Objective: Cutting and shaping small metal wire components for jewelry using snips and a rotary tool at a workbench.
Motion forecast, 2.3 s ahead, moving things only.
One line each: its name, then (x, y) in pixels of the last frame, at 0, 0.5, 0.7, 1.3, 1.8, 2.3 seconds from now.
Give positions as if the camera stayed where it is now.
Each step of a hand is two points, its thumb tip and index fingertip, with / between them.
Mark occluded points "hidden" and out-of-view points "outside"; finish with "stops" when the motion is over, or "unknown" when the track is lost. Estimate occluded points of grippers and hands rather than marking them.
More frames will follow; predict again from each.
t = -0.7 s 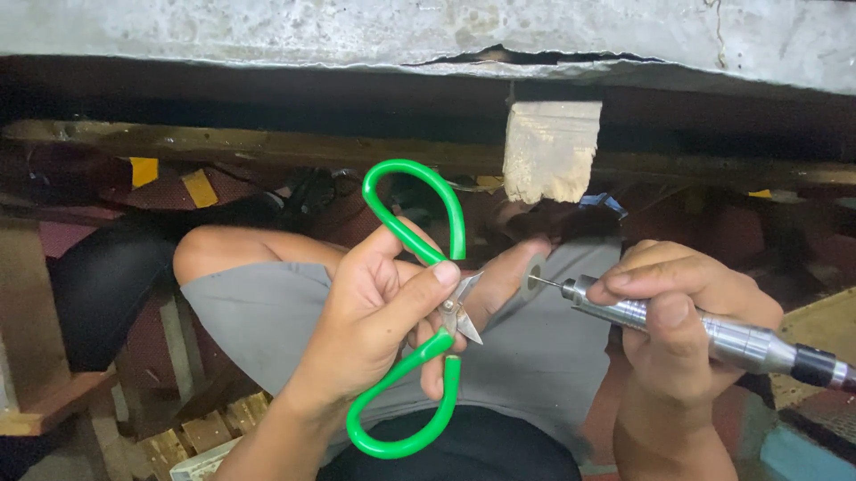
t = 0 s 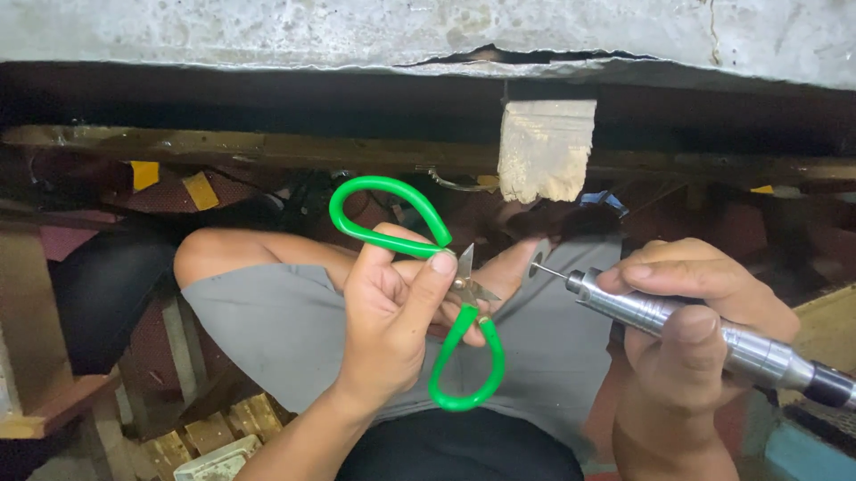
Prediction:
green-handled snips: (463, 286) (454, 305) (453, 310) (462, 344) (547, 387) (588, 340)
silver rotary tool with disc: (716, 341) (702, 345) (704, 348) (730, 381) (844, 383) (785, 292)
left hand: (448, 261)/(432, 256) (459, 263)/(444, 255) (461, 265)/(448, 261) (483, 275)/(469, 282) (609, 330)/(568, 373) (640, 276)/(617, 299)
right hand: (691, 315)/(632, 277) (654, 317)/(608, 289) (652, 312)/(610, 289) (729, 401)/(647, 330) (793, 348)/(800, 348) (679, 261)/(636, 272)

